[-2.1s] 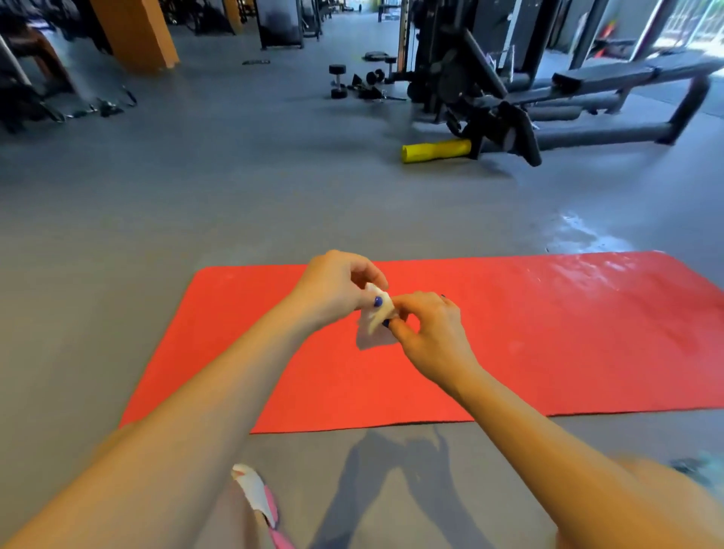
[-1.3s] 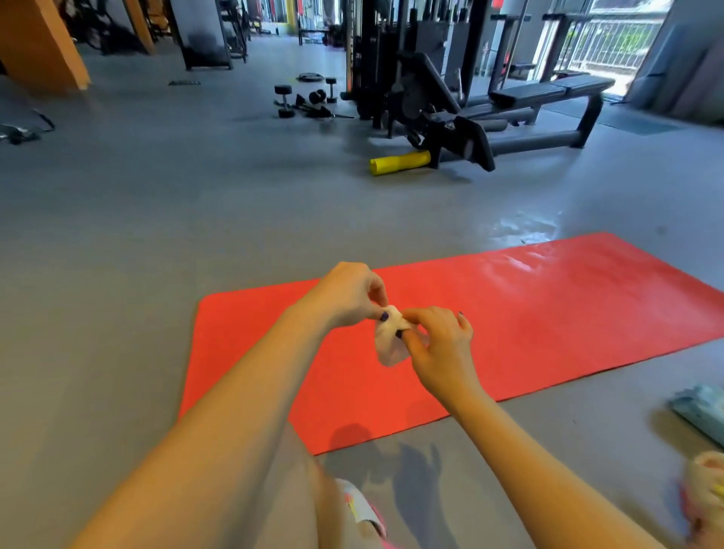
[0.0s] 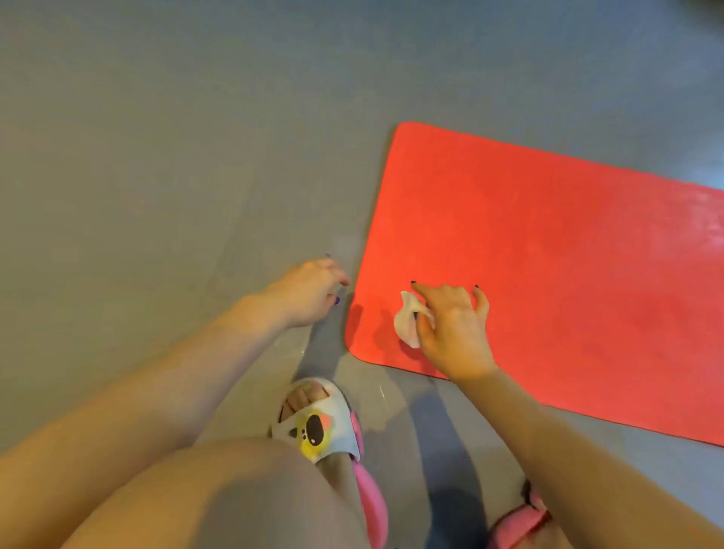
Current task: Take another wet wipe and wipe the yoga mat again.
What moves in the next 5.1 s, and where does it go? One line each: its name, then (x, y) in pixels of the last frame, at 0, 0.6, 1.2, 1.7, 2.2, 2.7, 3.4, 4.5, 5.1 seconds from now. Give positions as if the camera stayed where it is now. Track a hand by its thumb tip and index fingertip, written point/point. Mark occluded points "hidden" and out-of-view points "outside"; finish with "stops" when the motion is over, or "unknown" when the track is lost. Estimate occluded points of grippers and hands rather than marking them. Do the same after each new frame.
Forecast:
white wet wipe: (409, 320) (361, 324) (383, 337) (386, 343) (400, 340) (381, 298) (397, 312) (421, 296) (374, 269)
left hand: (332, 296)/(344, 281) (358, 277)/(356, 253) (357, 277)/(356, 254) (356, 278)/(355, 255) (356, 277)/(354, 253) stops
right hand: (423, 308)/(411, 290) (367, 319)/(363, 315) (400, 336)/(390, 335) (398, 346)/(387, 338) (408, 335)/(405, 343) (389, 287)/(388, 302) (410, 314)/(399, 314) (433, 296)/(422, 298) (380, 271)/(376, 274)

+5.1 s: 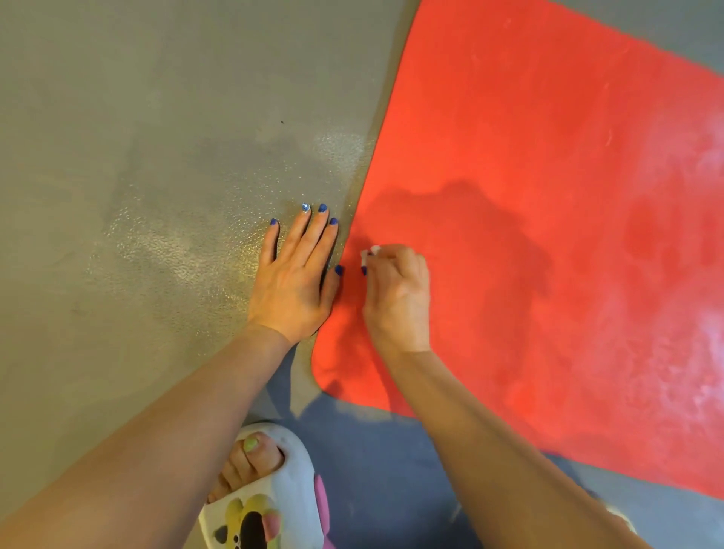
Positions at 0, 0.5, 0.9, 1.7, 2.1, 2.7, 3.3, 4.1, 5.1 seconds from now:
white wet wipe: (368, 257) (447, 236) (428, 228) (408, 230) (442, 239) (428, 230) (390, 194) (426, 167) (392, 136)
left hand: (332, 263)/(328, 219) (333, 264)/(328, 219) (346, 242)/(329, 199) (343, 240)/(326, 202) (345, 237)/(328, 193) (352, 215)/(326, 181) (352, 213)/(325, 176) (349, 218)/(327, 181) (388, 206)/(375, 163)
right hand: (376, 262)/(369, 265) (463, 241)/(451, 242) (433, 235)/(427, 234) (427, 243)/(412, 239) (455, 277)/(432, 242) (439, 232)/(432, 237) (405, 204)/(400, 202) (439, 176)/(431, 179) (401, 137)/(395, 144)

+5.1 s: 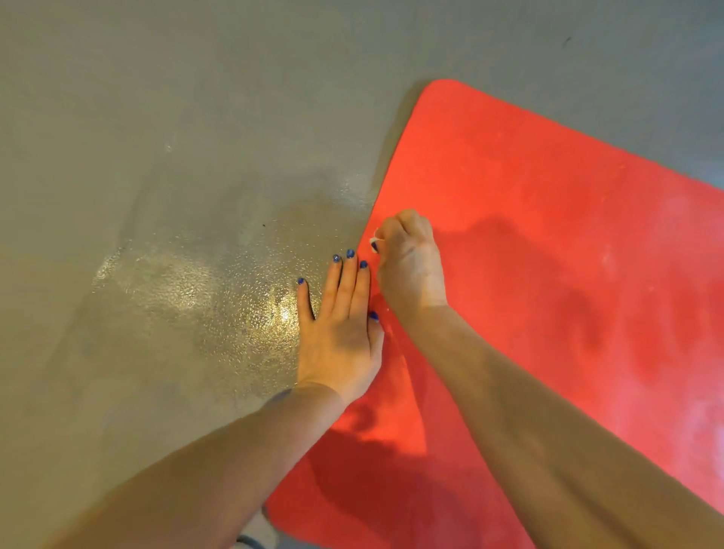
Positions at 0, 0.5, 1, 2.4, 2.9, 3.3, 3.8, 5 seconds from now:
white wet wipe: (374, 243) (388, 250) (436, 262) (470, 168) (437, 155) (459, 135) (422, 102) (511, 140)
left hand: (366, 315)/(357, 267) (378, 313)/(360, 262) (376, 315)/(369, 262) (384, 307)/(371, 262) (384, 306)/(369, 264) (384, 306)/(368, 263) (386, 309)/(370, 265) (422, 300)/(406, 256)
right hand: (383, 245)/(378, 250) (401, 260)/(391, 256) (451, 267)/(439, 259) (482, 176)/(475, 177) (440, 165)/(437, 171) (463, 146)/(456, 149) (434, 110)/(426, 113) (528, 154)/(510, 154)

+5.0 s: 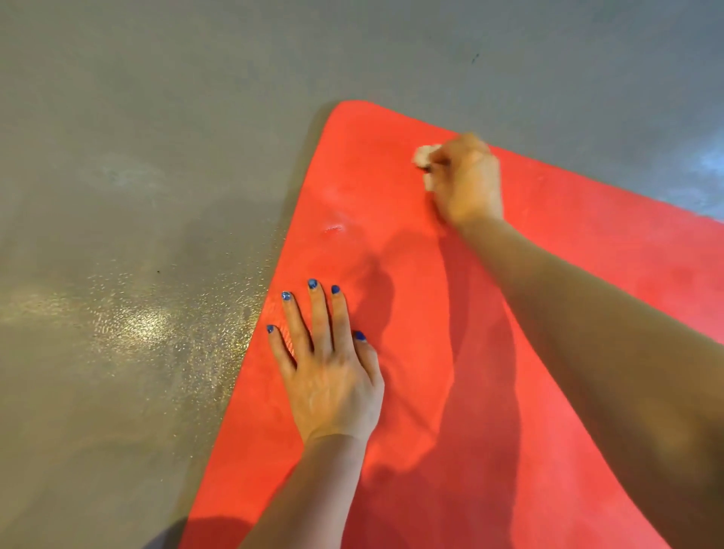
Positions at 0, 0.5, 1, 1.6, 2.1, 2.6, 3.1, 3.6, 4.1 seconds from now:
white wet wipe: (427, 158) (492, 162) (419, 242) (442, 202) (501, 169) (507, 196) (510, 261) (486, 260) (447, 257)
right hand: (445, 172)/(428, 173) (496, 172)/(489, 173) (432, 252)/(425, 253) (453, 219)/(444, 213) (512, 182)/(502, 175) (519, 212)/(511, 204) (526, 276)/(517, 273) (498, 270)/(486, 265) (460, 267)/(448, 247)

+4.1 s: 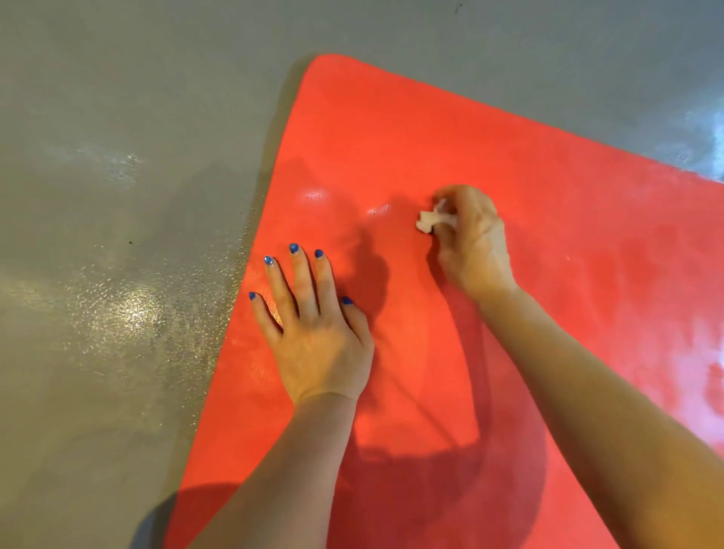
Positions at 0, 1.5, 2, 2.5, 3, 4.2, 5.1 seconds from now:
white wet wipe: (432, 220) (452, 310) (452, 310) (326, 308) (354, 331) (409, 373) (400, 435)
left hand: (335, 303)/(310, 255) (336, 303)/(309, 256) (325, 394)/(312, 338) stops
right hand: (445, 229)/(433, 209) (469, 313)/(453, 314) (469, 307)/(456, 310) (349, 314)/(335, 315) (378, 332)/(371, 337) (414, 370)/(409, 378) (411, 432)/(403, 445)

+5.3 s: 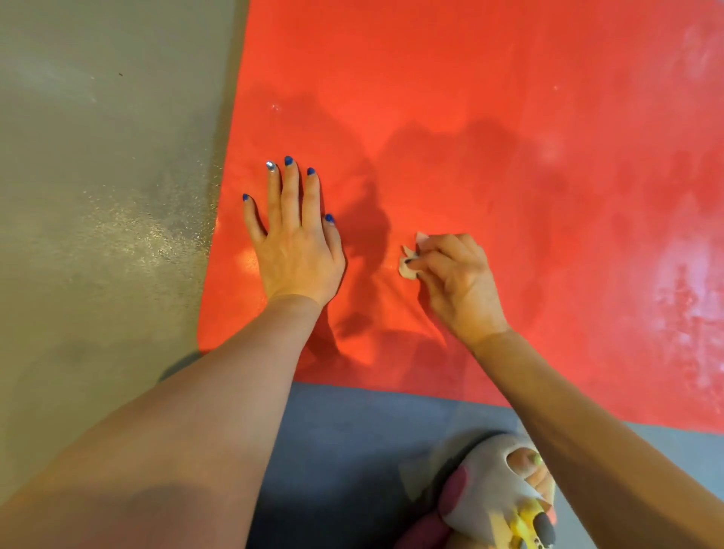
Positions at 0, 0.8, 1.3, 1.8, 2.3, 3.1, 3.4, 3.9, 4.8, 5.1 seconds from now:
white wet wipe: (409, 264) (431, 298) (388, 301) (361, 339) (350, 375) (442, 373) (495, 341) (452, 300) (492, 245) (462, 216)
left hand: (321, 218)/(304, 172) (326, 217)/(303, 168) (323, 310)/(311, 265) (322, 307)/(310, 264) (321, 307)/(309, 263) (385, 324)/(369, 277) (385, 324)/(369, 278) (382, 326)/(369, 278) (406, 267)/(390, 221) (405, 268)/(387, 222)
right hand: (417, 262)/(410, 268) (447, 301)/(434, 303) (397, 299)/(389, 306) (368, 338)/(362, 342) (368, 374)/(351, 376) (459, 376)/(455, 382) (503, 347)/(494, 346) (466, 308)/(454, 306) (502, 248)/(499, 255) (473, 227)/(464, 226)

